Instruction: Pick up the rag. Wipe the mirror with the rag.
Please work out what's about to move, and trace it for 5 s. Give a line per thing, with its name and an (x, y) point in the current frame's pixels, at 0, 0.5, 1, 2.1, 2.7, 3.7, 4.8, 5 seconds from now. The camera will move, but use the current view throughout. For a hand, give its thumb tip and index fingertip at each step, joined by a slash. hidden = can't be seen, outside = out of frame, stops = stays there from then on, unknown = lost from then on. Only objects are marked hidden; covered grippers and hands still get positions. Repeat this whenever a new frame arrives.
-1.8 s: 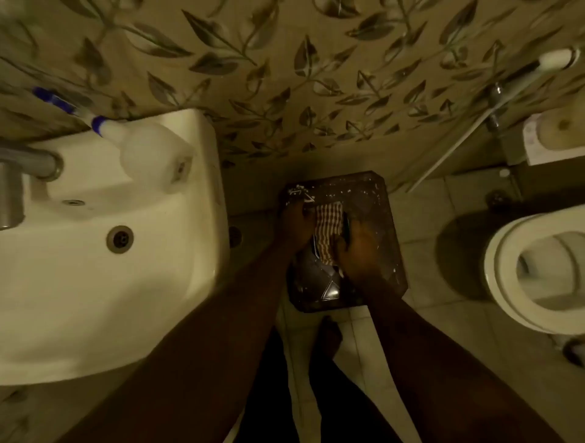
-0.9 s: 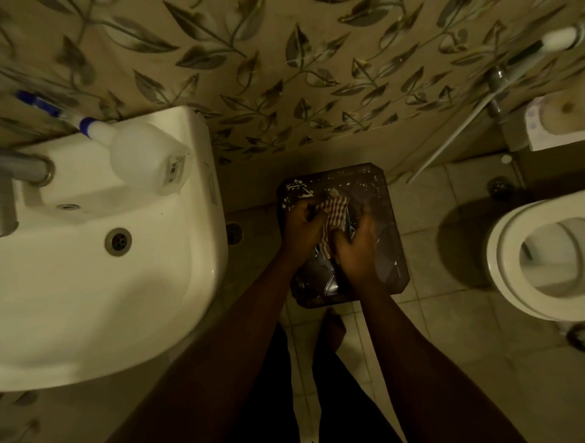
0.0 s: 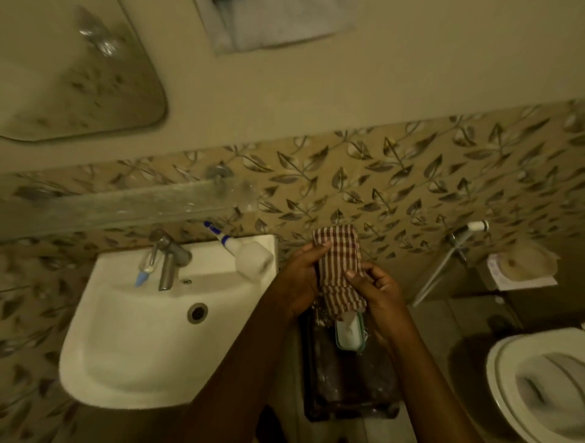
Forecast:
checkered cloth rag: (339, 271) (316, 204) (288, 219) (27, 99) outside outside outside outside
left hand: (328, 247)/(337, 245) (305, 204)/(329, 202) (263, 200)/(303, 185) outside/(21, 44) outside outside outside outside
right hand: (347, 273)/(345, 267) (332, 237)/(339, 214) (308, 220)/(317, 205) outside outside outside outside outside

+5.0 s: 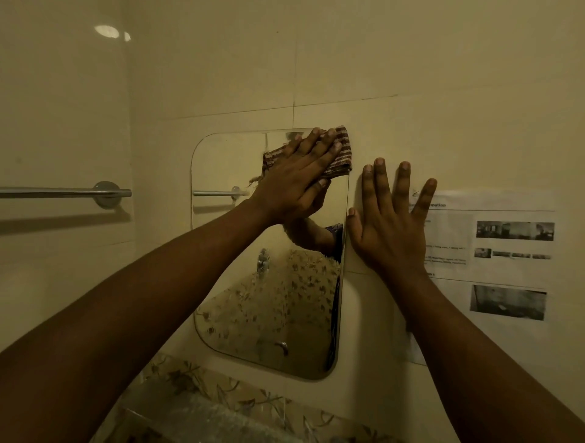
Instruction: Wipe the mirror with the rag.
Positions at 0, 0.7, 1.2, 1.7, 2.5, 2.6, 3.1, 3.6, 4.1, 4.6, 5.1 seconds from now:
checkered cloth rag: (313, 154) (304, 148) (222, 149) (217, 154) (315, 169) (318, 170) (277, 168) (216, 180) (222, 186) (291, 199) (327, 215)
left hand: (324, 177)/(332, 141) (315, 170)/(314, 132) (225, 160)/(206, 133) (223, 156)/(200, 143) (359, 163)/(307, 141) (369, 163)/(311, 140) (310, 162)/(267, 143) (236, 174)/(202, 157) (254, 185)/(212, 166) (344, 206)/(286, 175) (366, 212)/(325, 187)
right hand: (355, 208)/(376, 166) (344, 214)/(375, 166) (344, 215)/(375, 165) (344, 214)/(376, 165) (347, 215)/(374, 166) (343, 216)/(374, 167) (345, 215)/(376, 165) (344, 214)/(376, 165) (343, 213)/(376, 165) (358, 205)/(381, 164) (373, 203)/(394, 168)

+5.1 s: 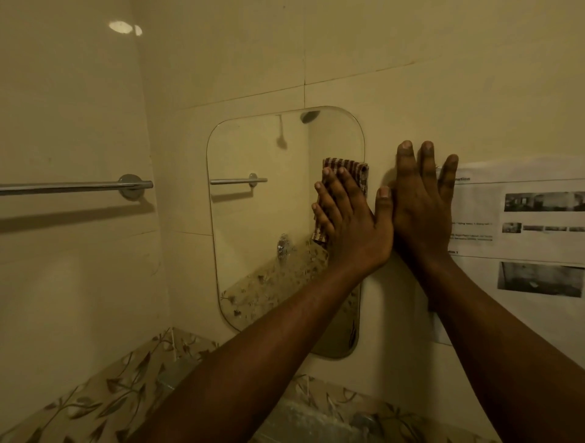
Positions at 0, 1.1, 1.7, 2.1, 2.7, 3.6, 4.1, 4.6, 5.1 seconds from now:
checkered cloth rag: (343, 195) (263, 206) (230, 209) (225, 212) (228, 213) (308, 217) (333, 272) (314, 210) (233, 219)
left hand: (383, 190)/(340, 167) (280, 202)/(250, 186) (242, 204)/(215, 192) (242, 206)/(212, 193) (251, 209)/(217, 194) (342, 252)/(323, 202) (337, 319)/(357, 275) (327, 244)/(337, 202) (252, 220)/(226, 203)
right hand: (391, 181)/(412, 143) (374, 188)/(402, 148) (369, 189)/(402, 147) (360, 184)/(396, 143) (361, 180)/(393, 121) stops

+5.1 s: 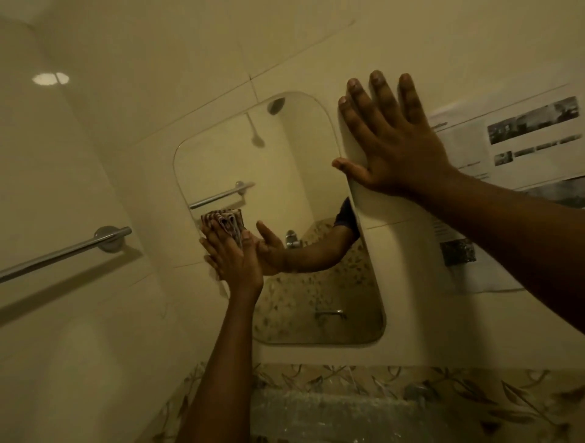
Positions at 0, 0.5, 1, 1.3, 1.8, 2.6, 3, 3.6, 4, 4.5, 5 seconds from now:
checkered cloth rag: (224, 237) (236, 275) (255, 284) (281, 259) (345, 280) (341, 312) (257, 239) (242, 304) (260, 322) (292, 326) (346, 311)
left hand: (244, 233)/(212, 223) (228, 251)/(209, 271) (245, 245)/(247, 259) (322, 246)/(269, 244) (384, 321)/(363, 272) (360, 351)/(364, 312) (280, 239)/(246, 223) (229, 279)/(216, 296) (248, 301)/(237, 321) (292, 304)/(275, 326) (380, 287)/(332, 303)

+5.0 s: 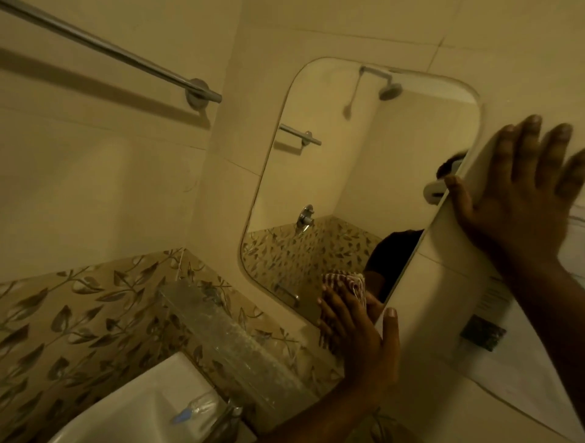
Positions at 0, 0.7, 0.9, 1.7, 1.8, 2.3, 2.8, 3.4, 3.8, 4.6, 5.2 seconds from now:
checkered cloth rag: (343, 303) (393, 182) (406, 150) (389, 76) (369, 77) (326, 84) (314, 104) (301, 136) (294, 154) (279, 196) (269, 232)
left hand: (389, 307)/(334, 288) (406, 232)/(426, 181) (408, 203)/(439, 150) (404, 125)/(422, 71) (383, 127)/(396, 72) (340, 121)/(341, 67) (330, 135)/(325, 85) (313, 174)/(312, 123) (308, 191)/(305, 141) (291, 238)/(290, 187) (282, 276)/(276, 225)

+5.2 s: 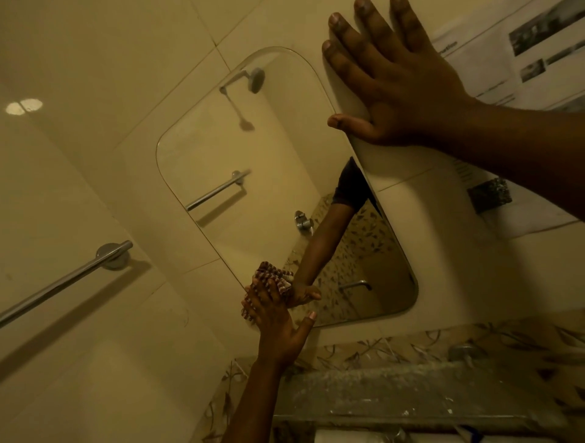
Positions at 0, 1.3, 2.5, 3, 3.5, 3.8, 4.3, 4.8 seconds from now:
checkered cloth rag: (268, 290) (346, 317) (344, 233) (309, 179) (274, 104) (263, 90) (210, 118) (185, 147)
left hand: (312, 310)/(268, 278) (397, 354)/(362, 307) (391, 257)/(359, 216) (362, 196)/(324, 150) (336, 127)/(295, 76) (321, 116)/(290, 61) (254, 143)/(227, 97) (229, 165)/(197, 125)

